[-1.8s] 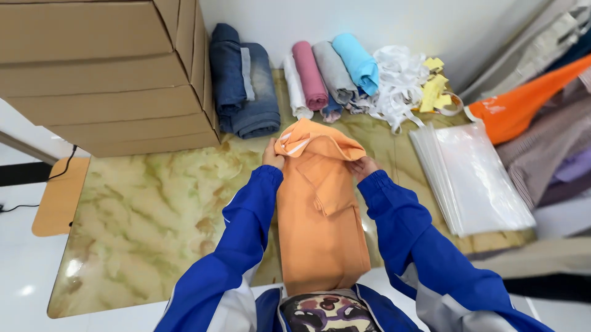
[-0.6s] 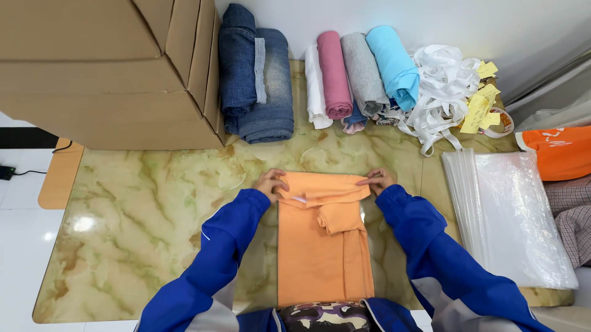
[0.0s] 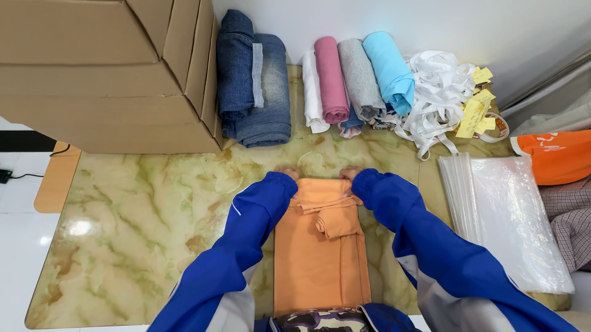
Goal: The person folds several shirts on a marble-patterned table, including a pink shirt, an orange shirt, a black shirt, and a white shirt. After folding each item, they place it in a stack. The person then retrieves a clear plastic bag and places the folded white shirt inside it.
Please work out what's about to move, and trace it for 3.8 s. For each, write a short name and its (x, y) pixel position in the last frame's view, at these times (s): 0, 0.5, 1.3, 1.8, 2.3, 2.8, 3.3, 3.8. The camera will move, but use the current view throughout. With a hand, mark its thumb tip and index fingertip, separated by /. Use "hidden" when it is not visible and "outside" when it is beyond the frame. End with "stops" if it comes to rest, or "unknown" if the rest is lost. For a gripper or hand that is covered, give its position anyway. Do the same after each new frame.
orange shirt: (321, 242) (324, 246) (323, 250) (325, 250) (324, 255) (322, 245) (324, 248) (324, 250)
left hand: (294, 192)/(296, 173) (296, 215)/(296, 205) (291, 199)/(294, 192) (299, 201)/(299, 196) (301, 223)/(301, 190) (295, 196)/(299, 192) (307, 229)/(302, 209) (306, 230)/(301, 211)
right hand: (344, 198)/(341, 178) (345, 210)/(348, 200) (347, 217)/(349, 198) (349, 211)/(352, 197) (339, 223)/(339, 197) (340, 215)/(335, 196) (333, 224)/(329, 194) (338, 223)/(333, 201)

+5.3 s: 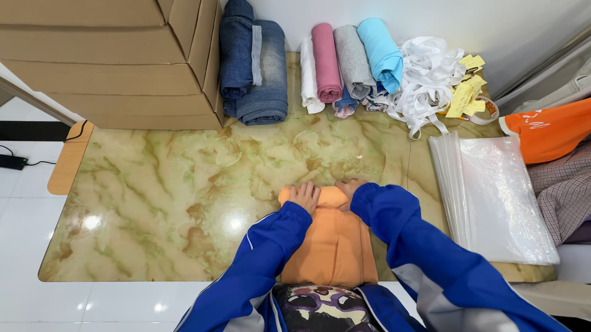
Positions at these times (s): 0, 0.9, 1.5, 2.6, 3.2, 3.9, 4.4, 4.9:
orange shirt: (327, 231) (321, 216) (320, 220) (320, 217) (312, 209) (312, 206) (319, 210) (321, 205)
left hand: (316, 194)/(314, 190) (316, 202)/(310, 171) (307, 203)/(305, 186) (301, 203)/(308, 181) (288, 182)/(293, 162) (293, 204)/(292, 169) (293, 187)/(309, 174) (290, 199)/(300, 179)
right hand: (341, 210)/(334, 187) (338, 211)/(341, 185) (336, 206)/(335, 181) (339, 208)/(333, 180) (332, 203)/(328, 177) (333, 202)/(334, 179) (341, 209)/(340, 181) (350, 206)/(343, 178)

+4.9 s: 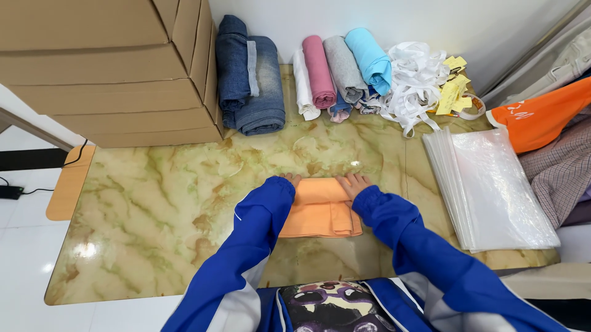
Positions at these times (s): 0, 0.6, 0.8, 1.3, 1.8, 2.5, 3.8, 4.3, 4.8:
orange shirt: (319, 205) (319, 193) (317, 191) (322, 190) (307, 194) (314, 190) (324, 73) stops
left hand: (287, 202)/(296, 182) (294, 203)/(297, 175) (291, 200)/(295, 179) (293, 180)/(299, 175) (301, 205)/(301, 186) (295, 176)/(300, 171) (337, 65)/(321, 76) (314, 67)/(308, 70) (340, 103)/(347, 100)
right hand: (346, 204)/(337, 177) (342, 196)/(338, 171) (344, 191)/(338, 166) (359, 196)/(357, 168) (319, 201)/(314, 179) (320, 210)/(322, 170) (333, 119)/(355, 95) (350, 115)/(355, 103) (400, 117)/(403, 108)

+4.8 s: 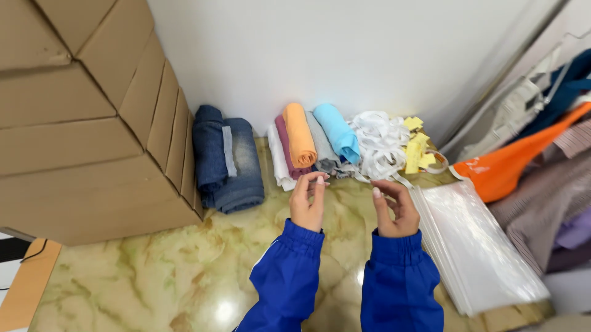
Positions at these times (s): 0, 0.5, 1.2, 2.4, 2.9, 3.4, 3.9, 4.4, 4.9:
left hand: (319, 178)/(325, 175) (330, 213)/(337, 210) (573, 315)/(577, 316) outside outside outside outside outside outside
right hand: (375, 190)/(377, 183) (484, 284)/(489, 276) outside outside outside outside outside outside outside

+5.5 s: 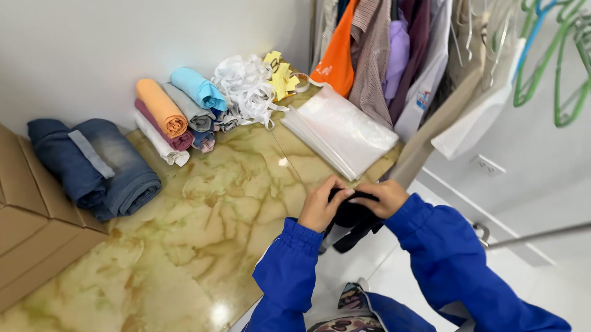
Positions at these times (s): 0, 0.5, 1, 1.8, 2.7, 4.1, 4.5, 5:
black shirt: (352, 216) (355, 265) (366, 268) (354, 262) (358, 297) (367, 250) (373, 237) (345, 248)
left hand: (352, 190)/(342, 190) (321, 245)/(315, 230) (292, 241)/(282, 232) (345, 219)/(333, 220) (346, 255)/(358, 287) (346, 227)/(366, 214) (323, 227)/(340, 214) (314, 239)/(325, 224)
right hand: (355, 200)/(354, 193) (424, 216)/(418, 208) (444, 239)/(440, 230) (387, 221)/(393, 233) (372, 246)/(369, 266) (416, 220)/(416, 211) (424, 219)/(432, 218) (397, 213)/(391, 205)

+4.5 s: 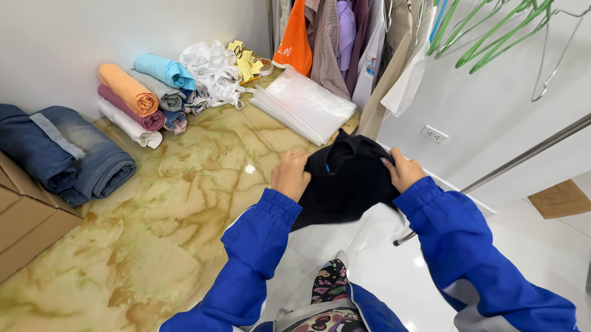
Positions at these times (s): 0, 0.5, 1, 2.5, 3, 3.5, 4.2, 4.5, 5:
black shirt: (344, 180) (321, 193) (268, 178) (232, 185) (232, 186) (239, 191) (236, 188) (236, 191) (234, 184)
left hand: (300, 172)/(313, 160) (293, 185)/(302, 173) (230, 182)/(231, 167) (177, 191)/(186, 182) (186, 166)/(169, 166) (194, 188)/(194, 179) (201, 189)/(182, 173) (184, 182)/(181, 174) (197, 184)/(189, 181)
right hand: (383, 161)/(389, 161) (360, 156)/(355, 154) (288, 136)/(288, 141) (227, 142)/(220, 142) (212, 151)/(198, 142) (227, 163)/(213, 155) (227, 162)/(209, 155) (226, 159)/(212, 150) (224, 157)/(221, 151)

